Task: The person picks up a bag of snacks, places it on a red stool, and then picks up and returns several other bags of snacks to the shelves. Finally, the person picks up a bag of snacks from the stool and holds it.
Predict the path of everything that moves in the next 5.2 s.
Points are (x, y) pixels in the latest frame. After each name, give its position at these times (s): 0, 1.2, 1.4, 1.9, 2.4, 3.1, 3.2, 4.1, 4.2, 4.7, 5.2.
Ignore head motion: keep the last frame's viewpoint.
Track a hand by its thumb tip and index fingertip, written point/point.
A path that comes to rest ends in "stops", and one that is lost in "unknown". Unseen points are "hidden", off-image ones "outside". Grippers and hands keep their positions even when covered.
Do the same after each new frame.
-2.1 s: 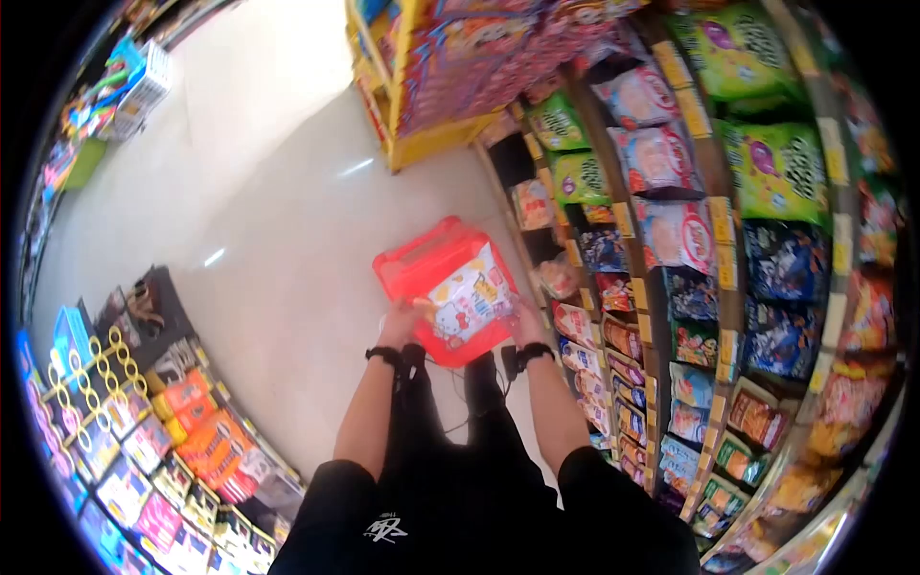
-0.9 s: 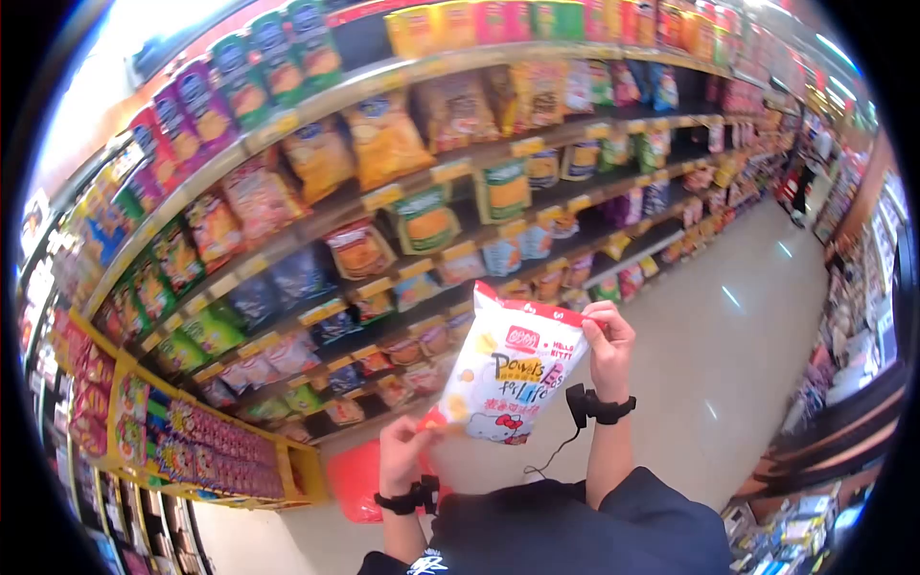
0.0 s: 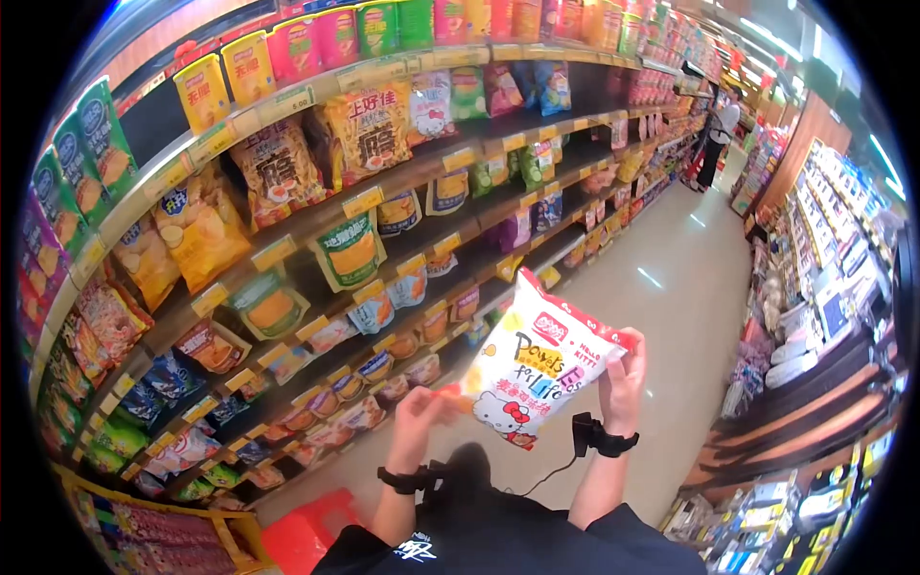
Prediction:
white Hello Kitty snack bag: (538, 361) (447, 102) (451, 104) (452, 102) (444, 106) (441, 104) (441, 105) (454, 100) stops
left hand: (439, 395)/(443, 396) (438, 146)/(433, 134) (441, 145)/(436, 136) (444, 137)/(435, 134) (446, 141)/(442, 139) (479, 103)/(466, 75) (472, 102)/(459, 76) (486, 131)/(481, 102) (480, 131)/(473, 107) (461, 126)/(446, 107) (461, 126)/(451, 109)
right hand: (617, 352)/(621, 329) (469, 68)/(466, 61) (465, 68)/(460, 61) (462, 68)/(454, 60) (478, 126)/(464, 103) (470, 133)/(462, 110) (470, 134)/(464, 106) (534, 111)/(537, 110) (537, 112)/(539, 112) stops

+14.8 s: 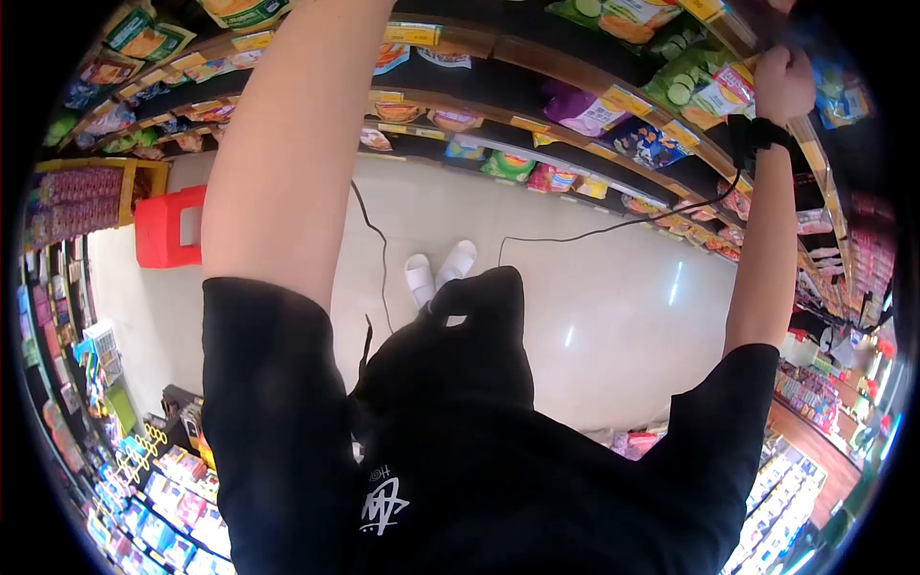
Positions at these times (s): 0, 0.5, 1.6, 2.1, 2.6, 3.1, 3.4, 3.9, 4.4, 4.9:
green Lay's chip bag: (703, 89) (703, 89) (703, 89) (709, 98) (608, 136) (250, 271) (195, 296) (144, 224) (150, 236) (144, 241)

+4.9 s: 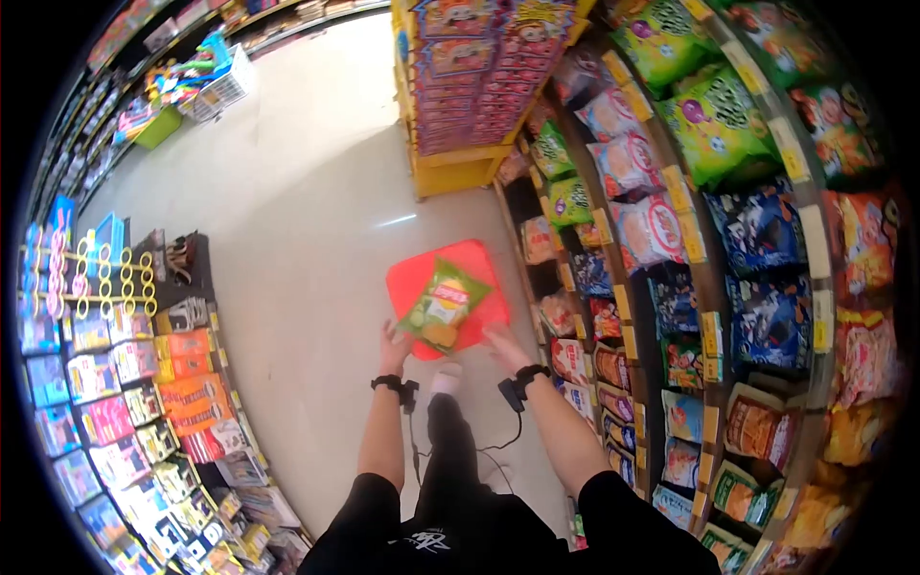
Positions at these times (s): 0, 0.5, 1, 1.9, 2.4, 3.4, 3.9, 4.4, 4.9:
left hand: (411, 334)/(390, 317) (501, 393)/(502, 391) (587, 541)/(585, 536) outside outside outside outside outside outside
right hand: (487, 327)/(488, 324) (561, 473)/(558, 471) outside outside outside outside outside outside outside

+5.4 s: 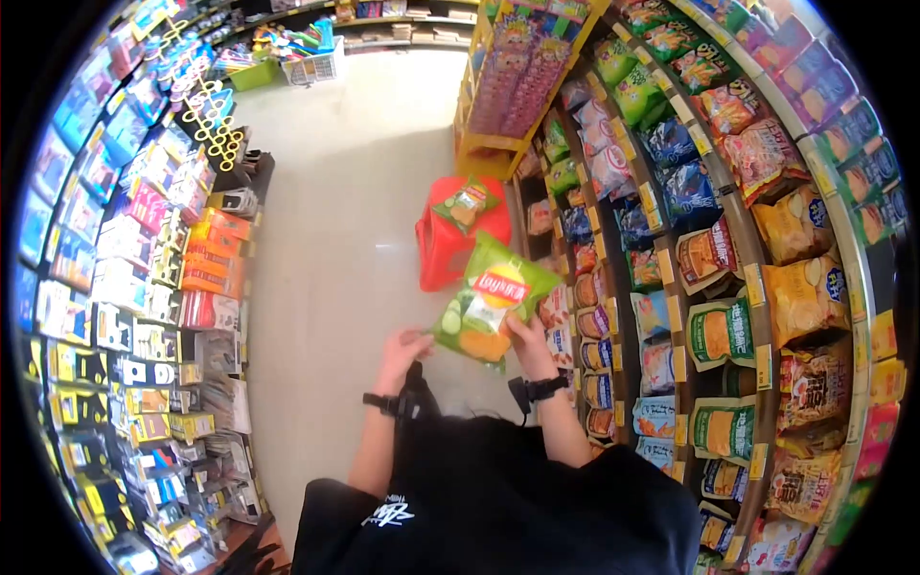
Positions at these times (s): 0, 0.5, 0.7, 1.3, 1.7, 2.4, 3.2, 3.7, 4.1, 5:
green Lay's chip bag: (493, 300) (493, 227) (488, 219) (480, 204) (474, 208) (475, 201) (473, 201) (473, 201) hidden hidden
left hand: (430, 335)/(426, 327) (433, 239)/(431, 233) (437, 227)/(437, 223) (448, 204)/(442, 201) (441, 205)/(441, 204) (445, 185)/(445, 187) (476, 204)/(470, 210) (512, 351)/(509, 356) (546, 435)/(541, 437) outside
right hand: (512, 315)/(510, 299) (505, 226)/(508, 224) (504, 215)/(506, 214) (499, 199)/(497, 203) (486, 204)/(491, 204) (463, 195)/(488, 180) (512, 276)/(532, 285) (496, 451)/(500, 456) (452, 534)/(455, 533) outside

